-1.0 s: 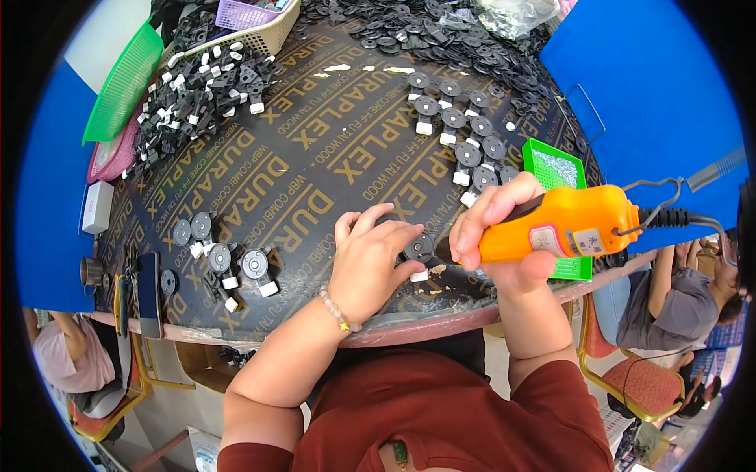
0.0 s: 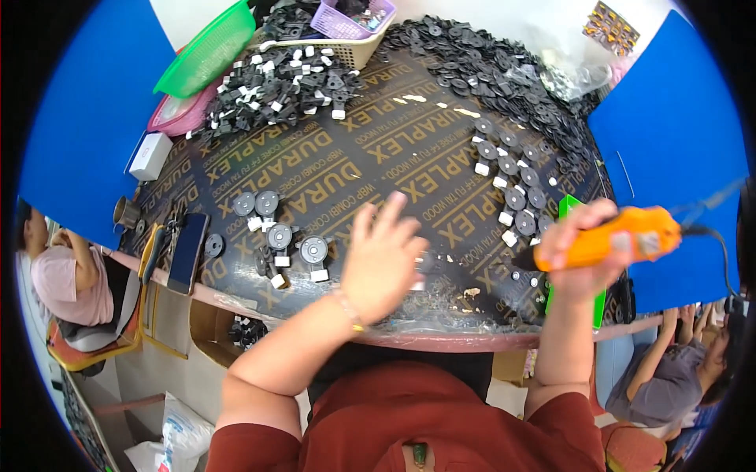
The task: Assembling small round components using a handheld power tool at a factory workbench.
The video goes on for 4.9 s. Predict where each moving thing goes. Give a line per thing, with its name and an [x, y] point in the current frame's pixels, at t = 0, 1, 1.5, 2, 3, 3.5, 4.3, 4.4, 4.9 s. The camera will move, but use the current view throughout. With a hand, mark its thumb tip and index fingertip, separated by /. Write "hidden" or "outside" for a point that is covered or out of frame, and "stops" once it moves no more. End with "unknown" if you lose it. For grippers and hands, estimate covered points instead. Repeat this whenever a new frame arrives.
orange electric screwdriver: [608, 241] [664, 268] [646, 248] [654, 254] [579, 248] [631, 241] [647, 241] [651, 244] [611, 263]
black round component with white tab: [412, 262] [361, 243] [335, 234] stops
black round component with white tab: [483, 125] [461, 111] [493, 263] [478, 270] [470, 270] [472, 272] [480, 273] stops
left hand: [416, 279]/[422, 248] [463, 114]/[459, 98] [468, 282]/[476, 247] [460, 294]/[466, 245] [463, 290]/[466, 259] [461, 290]/[465, 260] [461, 291]/[467, 259] [461, 292]/[467, 259] [464, 287]/[473, 267]
right hand: [630, 243]/[587, 216] [665, 275]/[650, 249] [635, 237]/[632, 232] [646, 244]/[642, 235] [560, 272]/[529, 233] [622, 242]/[601, 219] [640, 224]/[636, 226] [644, 227]/[641, 228] [598, 293]/[563, 241]

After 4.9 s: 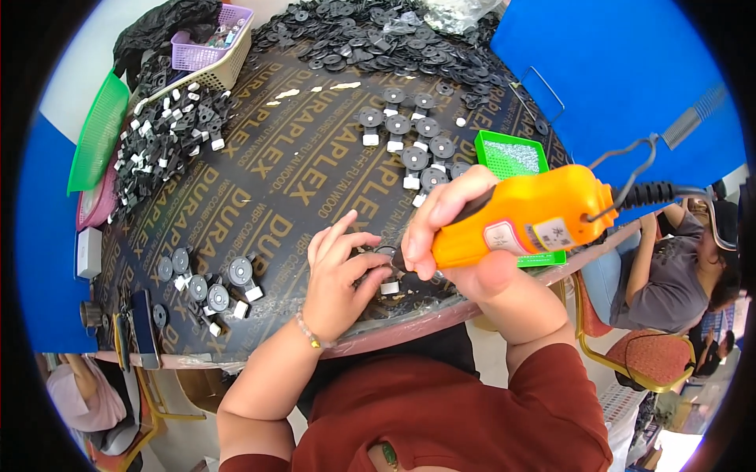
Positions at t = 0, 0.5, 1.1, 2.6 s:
orange electric screwdriver: [523, 219] [494, 199] [466, 224] [592, 171]
right hand: [508, 271]/[447, 208] [473, 238]/[429, 187] [400, 276]/[395, 220] [578, 167]/[572, 153]

